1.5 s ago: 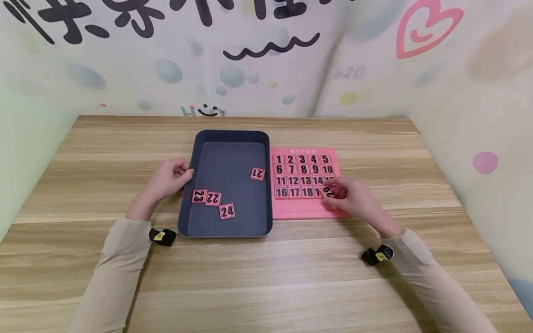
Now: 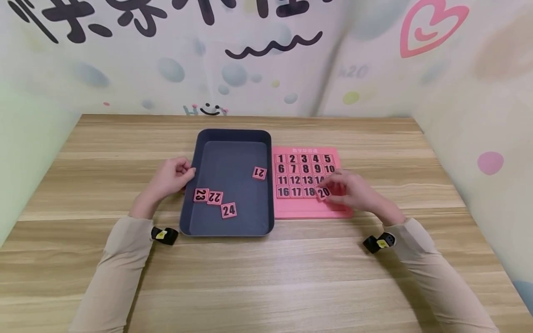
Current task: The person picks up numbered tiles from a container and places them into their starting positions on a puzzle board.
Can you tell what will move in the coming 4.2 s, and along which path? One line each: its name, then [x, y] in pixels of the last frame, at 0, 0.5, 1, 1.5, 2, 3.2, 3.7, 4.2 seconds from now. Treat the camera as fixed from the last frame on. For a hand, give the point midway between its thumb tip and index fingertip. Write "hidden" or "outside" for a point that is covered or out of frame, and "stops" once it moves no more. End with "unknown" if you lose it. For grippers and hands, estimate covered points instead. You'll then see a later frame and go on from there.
pink number 20 tile: [323, 193] [332, 193] [341, 190] [343, 191] [335, 193] hidden [334, 193] [334, 193]
right hand: [322, 194] [330, 195] [340, 192] [341, 193] [335, 195] [253, 174] [250, 172] [243, 174]

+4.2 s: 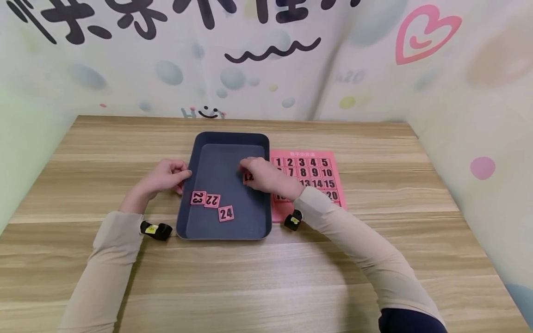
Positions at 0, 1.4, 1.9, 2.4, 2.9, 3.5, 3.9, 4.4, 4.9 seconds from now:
pink number 21 tile: [249, 177] [281, 179] [288, 188] [286, 192] [288, 194] [288, 194] [287, 198] [284, 207] [283, 208]
right hand: [241, 177] [277, 181] [284, 190] [284, 191] [285, 197] [286, 195] [285, 200] [283, 208] [281, 208]

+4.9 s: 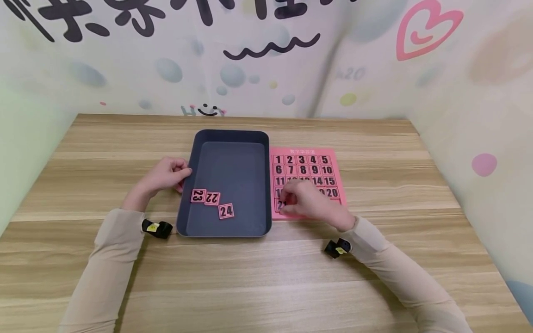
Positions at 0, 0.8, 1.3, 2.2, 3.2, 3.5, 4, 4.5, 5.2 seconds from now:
pink number 22 tile: [212, 198] [212, 198] [212, 198] [212, 198] [213, 197] [213, 196] [241, 184] [281, 181] [290, 189]
right hand: [280, 206] [256, 179] [224, 193] [207, 194] [209, 197] [211, 195] [239, 183] [281, 180] [289, 189]

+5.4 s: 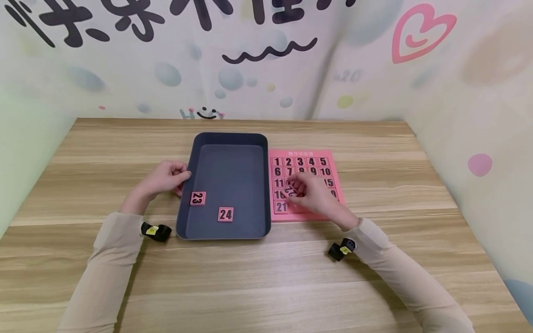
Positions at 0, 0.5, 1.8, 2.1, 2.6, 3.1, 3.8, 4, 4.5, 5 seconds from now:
pink number 22 tile: [291, 191] [291, 192] [295, 204] stops
right hand: [286, 190] [289, 194] [295, 206] [296, 208] [294, 209] [257, 186] [205, 185] [200, 190] [195, 197] [203, 190]

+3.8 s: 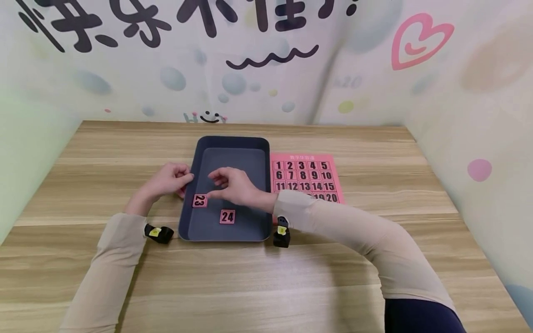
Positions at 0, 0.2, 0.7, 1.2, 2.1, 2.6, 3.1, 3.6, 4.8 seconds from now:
pink number 23 tile: [200, 201] [200, 201] [200, 200] [207, 194] [277, 187] [295, 199] [296, 198] [295, 196] [309, 210]
right hand: [208, 187] [203, 192] [198, 198] [206, 192] [277, 187] [295, 198] [295, 196] [293, 198] [308, 212]

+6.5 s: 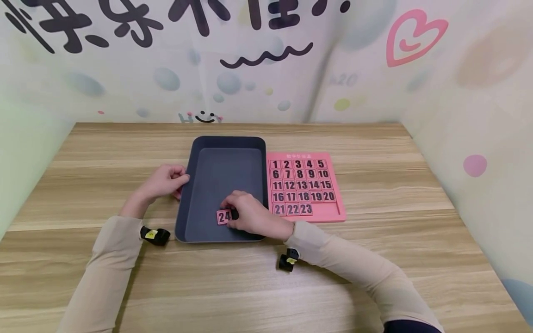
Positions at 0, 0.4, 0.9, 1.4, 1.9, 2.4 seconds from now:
pink number 24 tile: [224, 216] [224, 214] [247, 201] [290, 201] [313, 205] [320, 207]
right hand: [222, 216] [225, 212] [248, 200] [290, 200] [313, 206] [319, 208]

